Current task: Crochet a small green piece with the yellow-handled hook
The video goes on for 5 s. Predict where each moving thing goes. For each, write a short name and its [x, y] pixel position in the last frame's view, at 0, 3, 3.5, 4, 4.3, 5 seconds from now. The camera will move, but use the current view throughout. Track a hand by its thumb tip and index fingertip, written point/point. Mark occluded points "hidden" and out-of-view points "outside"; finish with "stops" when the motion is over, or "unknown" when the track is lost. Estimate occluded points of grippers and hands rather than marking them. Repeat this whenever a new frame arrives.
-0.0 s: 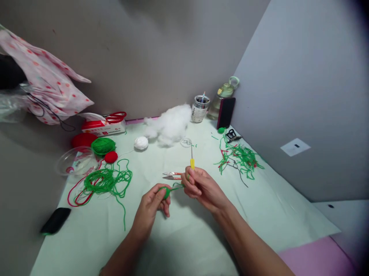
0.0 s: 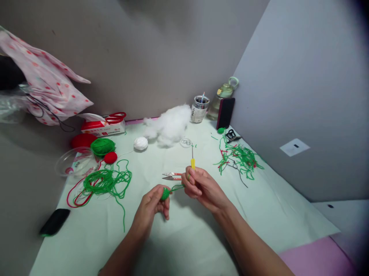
yellow-handled crochet hook: [193, 163] [187, 161] [228, 155] [205, 161] [188, 178] [184, 168]
small green crocheted round with tail: [165, 194] [200, 132] stops
green working yarn with stitches: [107, 182] [136, 178] [175, 170] [145, 173] [159, 178] [135, 154]
right hand: [187, 166]/[193, 182] [167, 170]/[173, 166] [213, 168]/[222, 162] [185, 163]/[188, 163] [164, 188]/[168, 184] [175, 168]/[176, 170]

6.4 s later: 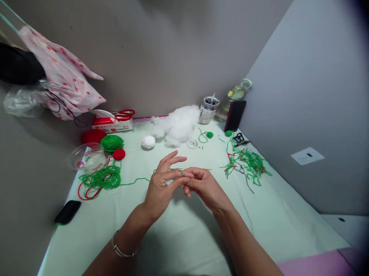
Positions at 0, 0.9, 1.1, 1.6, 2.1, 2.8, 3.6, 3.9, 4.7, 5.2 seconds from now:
yellow-handled crochet hook: hidden hidden hidden hidden [190, 168] [218, 165] [217, 166] [205, 177] [189, 188] [221, 181]
green working yarn with stitches: [182, 173] [183, 165] [182, 166] [187, 170] [169, 160] [181, 172] [172, 164] [173, 165] [168, 163] [180, 169]
left hand: [187, 176]/[193, 178] [182, 171]/[184, 172] [182, 172]/[185, 175] [186, 174]/[185, 177] [169, 159]/[167, 164] [182, 170]/[179, 176] [173, 164]/[171, 169] [172, 165]/[171, 169] [168, 163]/[165, 168] [178, 169]/[176, 175]
right hand: [180, 178]/[181, 179] [185, 169]/[187, 169] [183, 170]/[186, 170] [190, 164]/[190, 168] [200, 171]/[191, 168] [212, 165]/[209, 166] [212, 167]/[205, 160] [203, 172]/[190, 172] [188, 194]/[178, 178] [205, 179]/[196, 175]

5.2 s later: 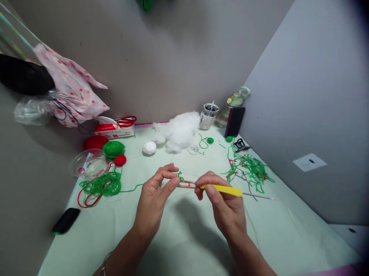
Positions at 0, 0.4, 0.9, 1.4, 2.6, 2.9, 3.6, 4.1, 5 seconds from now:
yellow-handled crochet hook: [222, 189] [218, 214] [205, 226] [223, 181] [217, 186] [223, 184] [224, 185] [222, 186] [227, 186]
green working yarn with stitches: [180, 176] [179, 177] [182, 178] [187, 184] [184, 194] [187, 183] stops
left hand: [179, 176]/[177, 182] [179, 176]/[175, 183] [182, 178]/[179, 184] [186, 183]/[183, 190] [156, 179]/[182, 207] [183, 179]/[193, 171] [190, 184]/[190, 175] [191, 184]/[189, 171] [193, 187]/[192, 170]
right hand: [206, 186]/[197, 182] [198, 200]/[188, 193] [192, 197]/[180, 190] [212, 176]/[200, 182] [200, 187]/[192, 189] [204, 181]/[197, 182] stops

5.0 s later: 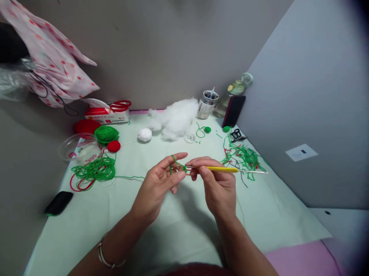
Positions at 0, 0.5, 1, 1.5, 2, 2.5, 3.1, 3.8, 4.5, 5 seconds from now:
yellow-handled crochet hook: [222, 169] [214, 182] [206, 198] [215, 173] [223, 165] [234, 180] [228, 174] [200, 204] [209, 189] [221, 170]
left hand: [188, 170]/[188, 155] [189, 169]/[183, 151] [192, 174]/[184, 152] [193, 177]/[188, 153] [185, 169]/[186, 155] stops
right hand: [199, 166]/[192, 166] [191, 171]/[185, 168] [191, 173]/[182, 170] [193, 168]/[186, 168] [207, 165]/[196, 168] [202, 173]/[192, 170] [200, 169]/[192, 167] [188, 179]/[178, 175] [191, 173]/[183, 169] [198, 167]/[192, 167]

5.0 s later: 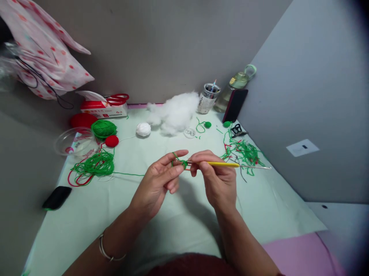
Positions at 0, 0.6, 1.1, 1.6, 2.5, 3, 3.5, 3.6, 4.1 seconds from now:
yellow-handled crochet hook: [223, 164] [229, 159] [227, 157] [232, 172] [222, 166] [211, 203] [273, 219] [265, 195] [224, 180]
green working yarn with stitches: [184, 164] [181, 164] [185, 166] [183, 164] [187, 166] [183, 164] [200, 190] [194, 184] [188, 178]
left hand: [188, 165]/[188, 152] [183, 164]/[183, 155] [185, 163]/[186, 155] [186, 164]/[188, 153] [188, 167]/[189, 155] [187, 165]/[185, 150] [205, 185]/[208, 168] [198, 179]/[200, 165] [190, 177]/[188, 163]
right hand: [199, 162]/[192, 161] [208, 157]/[201, 159] [207, 159]/[197, 162] [200, 166]/[192, 163] [200, 162]/[192, 161] [189, 175]/[179, 171] [227, 198]/[215, 191] [227, 186]/[216, 183] [195, 177]/[188, 175]

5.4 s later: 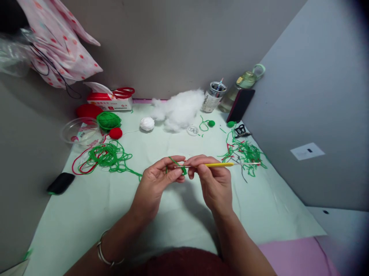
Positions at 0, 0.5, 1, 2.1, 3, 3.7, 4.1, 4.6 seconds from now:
yellow-handled crochet hook: [219, 165] [208, 174] [205, 166] [206, 177] [201, 172] [203, 170] [200, 174] [196, 170]
green working yarn with stitches: [183, 170] [182, 168] [187, 170] [180, 168] [177, 169] [180, 171] [176, 171] [177, 174]
left hand: [184, 168]/[184, 159] [187, 171]/[185, 160] [187, 172]/[188, 159] [178, 167]/[177, 155] [178, 170]/[178, 155] [179, 171]/[175, 153] [178, 170]/[176, 153] [176, 171]/[178, 154]
right hand: [199, 164]/[191, 166] [183, 171]/[186, 170] [188, 167]/[192, 165] [182, 170]/[187, 170] [182, 169]/[181, 165] [179, 170]/[182, 167] [177, 172]/[179, 170] [176, 175]/[180, 172]

